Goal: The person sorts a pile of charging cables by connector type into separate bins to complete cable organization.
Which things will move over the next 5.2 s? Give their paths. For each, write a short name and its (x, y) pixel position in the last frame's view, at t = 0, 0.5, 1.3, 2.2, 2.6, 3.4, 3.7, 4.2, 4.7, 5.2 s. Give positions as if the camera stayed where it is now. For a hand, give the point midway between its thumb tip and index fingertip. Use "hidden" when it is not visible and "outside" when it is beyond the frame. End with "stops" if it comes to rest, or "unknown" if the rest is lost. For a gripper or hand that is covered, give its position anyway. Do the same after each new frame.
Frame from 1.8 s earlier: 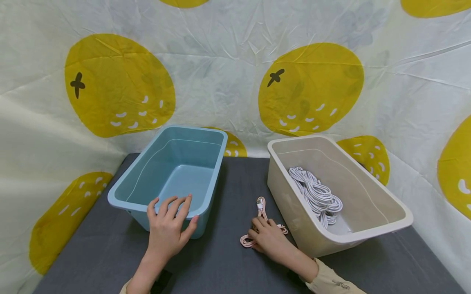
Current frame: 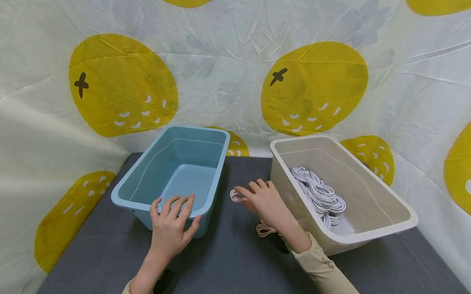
coiled pink charging cable: (239, 196) (233, 185) (212, 163) (190, 150) (202, 191) stops
right hand: (243, 197) (238, 184) (215, 162) (191, 145) (188, 143) (213, 150) (223, 157) (238, 178) (252, 196) (263, 213)

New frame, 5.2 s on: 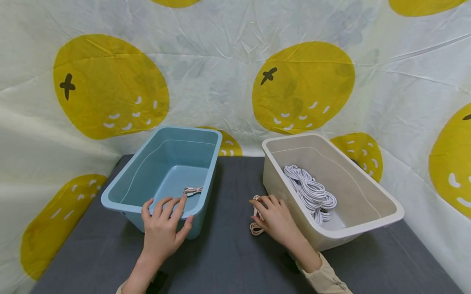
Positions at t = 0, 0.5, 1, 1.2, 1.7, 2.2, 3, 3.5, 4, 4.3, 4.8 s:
coiled pink charging cable: (260, 229) (260, 229) (259, 230) (259, 230) (259, 229) (253, 225) (242, 206) (232, 191) (216, 175) (203, 166) (186, 159)
right hand: (255, 211) (258, 226) (260, 229) (259, 229) (260, 229) (254, 223) (243, 204) (232, 190) (215, 173) (204, 165) (186, 159)

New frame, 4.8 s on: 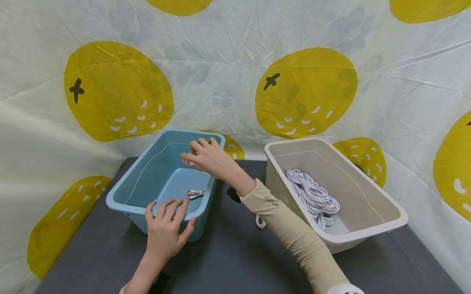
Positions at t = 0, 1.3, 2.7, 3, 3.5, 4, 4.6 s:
coiled pink charging cable: (190, 161) (174, 186) stops
right hand: (190, 161) (193, 153) (239, 192) (246, 203) (256, 210) (260, 217) (259, 222)

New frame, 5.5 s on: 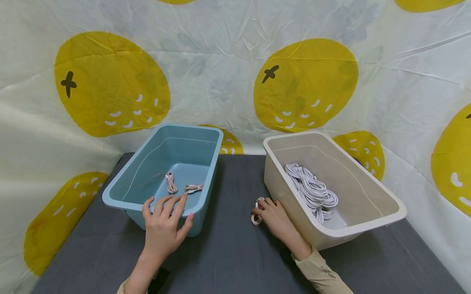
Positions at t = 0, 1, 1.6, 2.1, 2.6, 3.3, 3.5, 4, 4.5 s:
coiled pink charging cable: (258, 212) (250, 217) (243, 196) (234, 178) (221, 163) (197, 153) (191, 150) (185, 181) (185, 181)
right hand: (260, 216) (250, 218) (243, 198) (234, 180) (220, 166) (196, 153) (189, 151) (183, 146) unknown

